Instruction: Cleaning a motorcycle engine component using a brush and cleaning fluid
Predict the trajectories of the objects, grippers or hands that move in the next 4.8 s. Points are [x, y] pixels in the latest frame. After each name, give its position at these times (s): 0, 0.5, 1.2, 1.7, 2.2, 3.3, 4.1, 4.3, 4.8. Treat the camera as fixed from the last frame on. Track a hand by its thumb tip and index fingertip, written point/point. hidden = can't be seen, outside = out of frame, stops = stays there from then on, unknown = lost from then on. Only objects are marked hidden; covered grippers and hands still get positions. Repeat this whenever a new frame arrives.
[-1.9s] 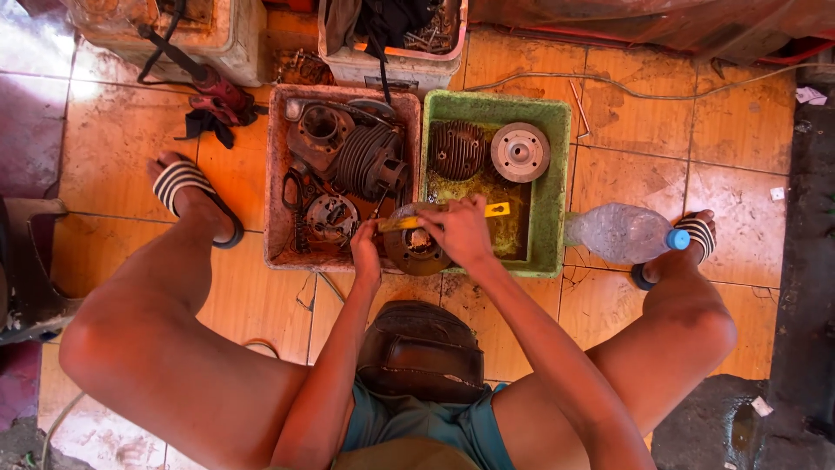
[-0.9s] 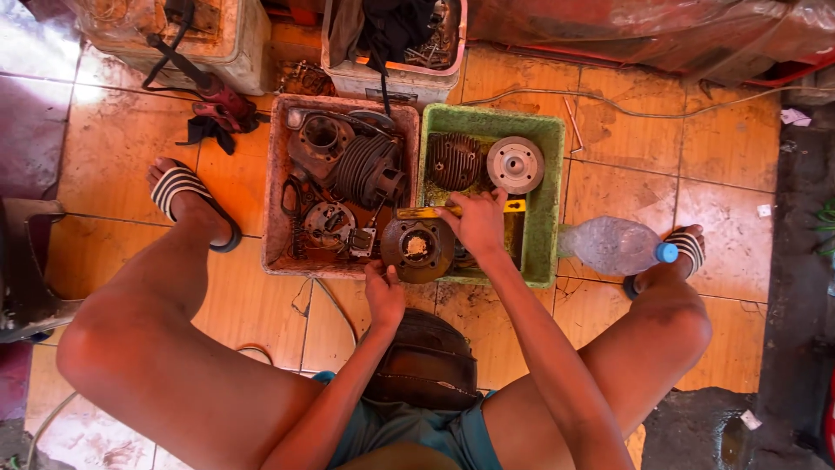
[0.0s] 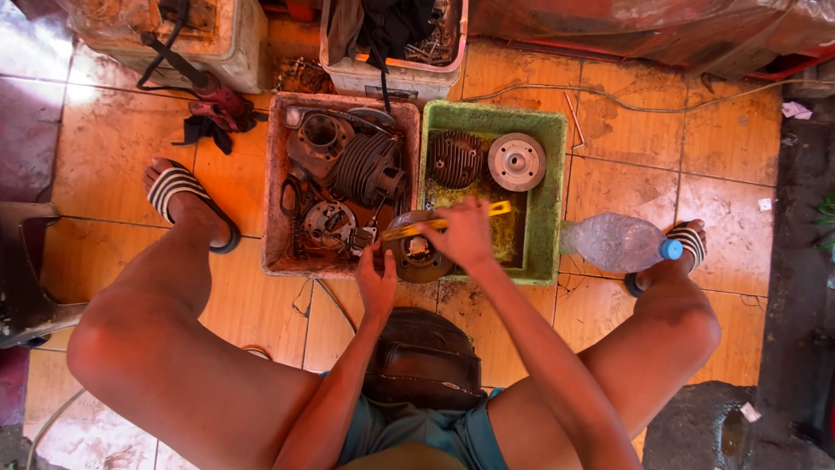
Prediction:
yellow-handled brush: [445, 222] [439, 223] [437, 230] [437, 229] [465, 215] [459, 220] [476, 213] [439, 227] [450, 223]
right hand: [418, 225]/[435, 222] [413, 229]/[433, 225] [417, 231]/[439, 224] [411, 234]/[434, 227] [436, 219]/[458, 215] [430, 221]/[453, 217] [445, 215]/[471, 212] [414, 232]/[435, 226] [424, 228]/[447, 221]

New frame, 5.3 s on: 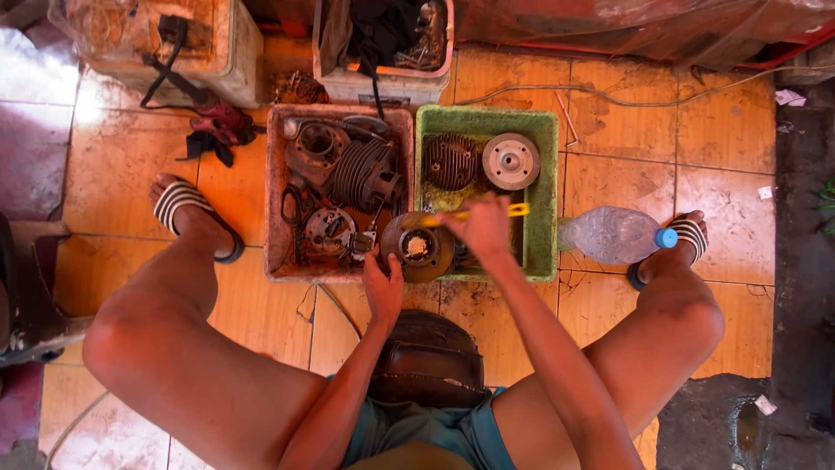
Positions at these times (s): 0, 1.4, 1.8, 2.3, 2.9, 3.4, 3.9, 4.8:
yellow-handled brush: [467, 215] [438, 233] [431, 246] [440, 235] [444, 230] [444, 241] [447, 237] [461, 251]
left hand: [387, 255]/[378, 249] [328, 244]/[355, 238] [340, 234]/[368, 233] [349, 233]/[373, 232] [355, 236]/[377, 236] [354, 236]/[374, 236] [357, 236]/[370, 235] [365, 236]/[375, 238]
right hand: [438, 218]/[462, 221] [412, 241]/[431, 239] [412, 259]/[427, 252] [412, 242]/[433, 234] [422, 235]/[448, 235] [416, 245]/[441, 247] [423, 240]/[445, 241] [438, 260]/[460, 262]

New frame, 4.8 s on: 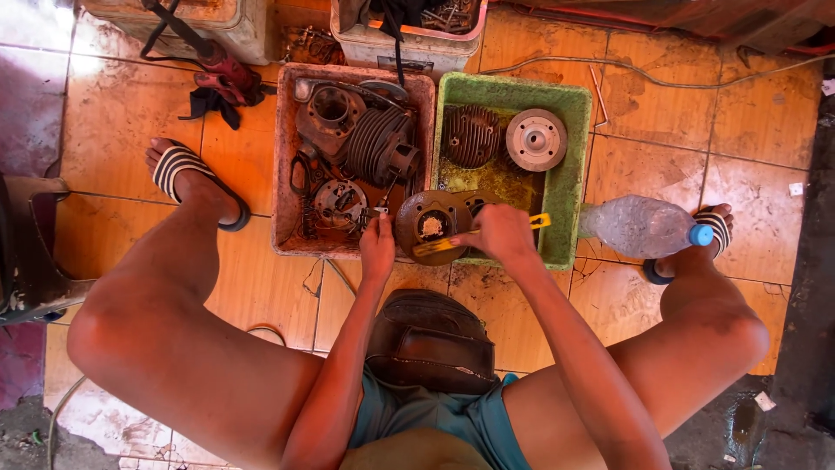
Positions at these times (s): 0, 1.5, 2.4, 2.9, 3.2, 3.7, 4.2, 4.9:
yellow-handled brush: [481, 235] [500, 250] [506, 246] [499, 247] [509, 239] [507, 232] [489, 241] [520, 221]
left hand: [381, 213]/[390, 216] [397, 221]/[391, 220] stops
right hand: [456, 243]/[480, 247] [473, 257]/[501, 257] [476, 254]/[503, 251] [469, 254]/[494, 253] [483, 244]/[506, 240] [481, 242]/[500, 232] [467, 255]/[483, 243] [492, 226]/[510, 221]

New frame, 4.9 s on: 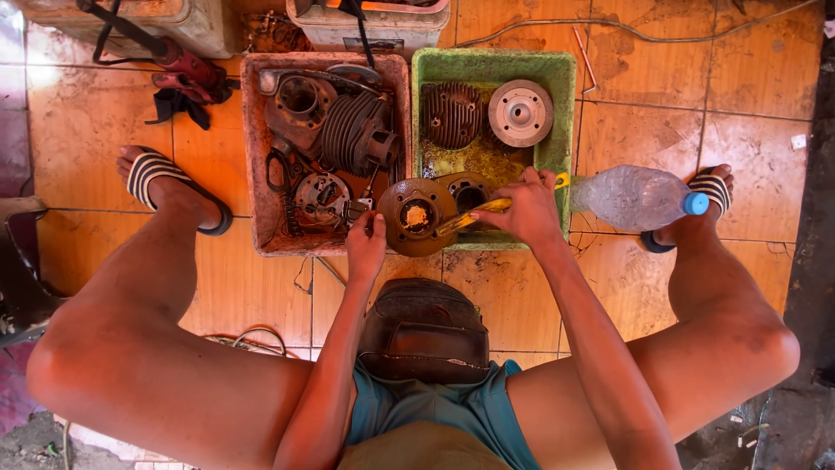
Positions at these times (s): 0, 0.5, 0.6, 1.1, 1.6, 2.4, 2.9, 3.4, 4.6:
yellow-handled brush: [504, 204] [488, 215] [475, 226] [471, 224] [465, 263] [462, 248] [460, 253] [498, 219] [453, 215]
left hand: [378, 213]/[371, 212] [379, 213]/[371, 213] [379, 212]/[371, 212] [377, 214]/[371, 212] [378, 213]/[372, 211] [377, 213]/[372, 212] [378, 214]/[372, 212] [378, 212]/[371, 211] [354, 224]/[364, 215]
right hand: [476, 212]/[494, 205] [459, 229]/[479, 221] [456, 241]/[475, 229] [461, 222]/[475, 223] [452, 246]/[459, 273] [444, 230]/[449, 266] [443, 236]/[450, 264] [474, 213]/[496, 226] [422, 225]/[442, 213]

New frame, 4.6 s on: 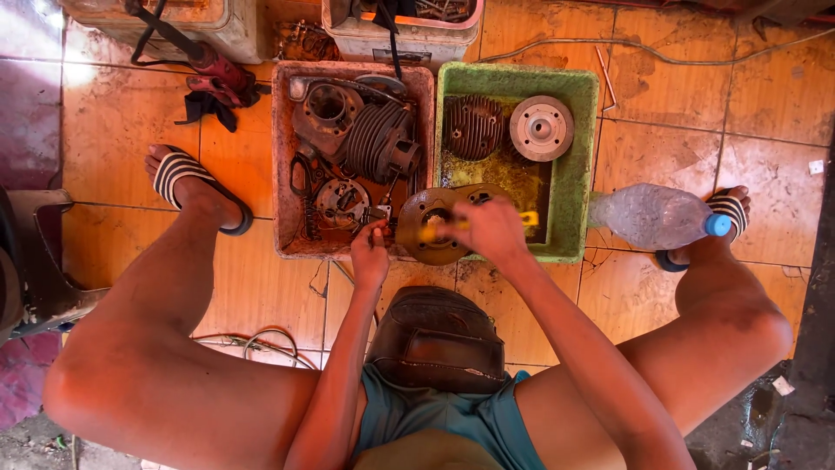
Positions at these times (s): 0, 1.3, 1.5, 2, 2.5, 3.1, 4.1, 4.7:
yellow-handled brush: [474, 225] [496, 204] [472, 220] [469, 218] [482, 213] [505, 218] [493, 257] [490, 247]
left hand: [373, 229]/[383, 220] [386, 223]/[392, 221] [395, 227]/[394, 220] stops
right hand: [443, 232]/[463, 222] [468, 200]/[495, 200] [439, 216]/[467, 210] [444, 214]/[466, 212] [454, 211]/[478, 207] [478, 211]/[504, 226] [473, 240]/[492, 262] [472, 226]/[485, 253]

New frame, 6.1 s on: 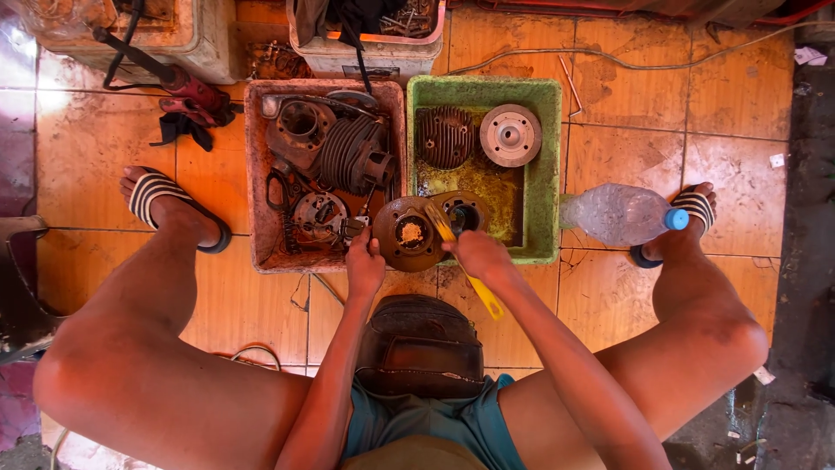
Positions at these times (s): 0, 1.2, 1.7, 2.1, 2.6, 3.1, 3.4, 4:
yellow-handled brush: [463, 260] [471, 263] [460, 264] [461, 263] [463, 256] [461, 238] [458, 222] [436, 247]
right hand: [444, 249]/[462, 271] [449, 253]/[471, 277] [441, 242]/[460, 271] [441, 244]/[461, 271] [443, 239]/[465, 263] [443, 232]/[464, 254] [436, 216]/[455, 218] [411, 248]/[434, 248]

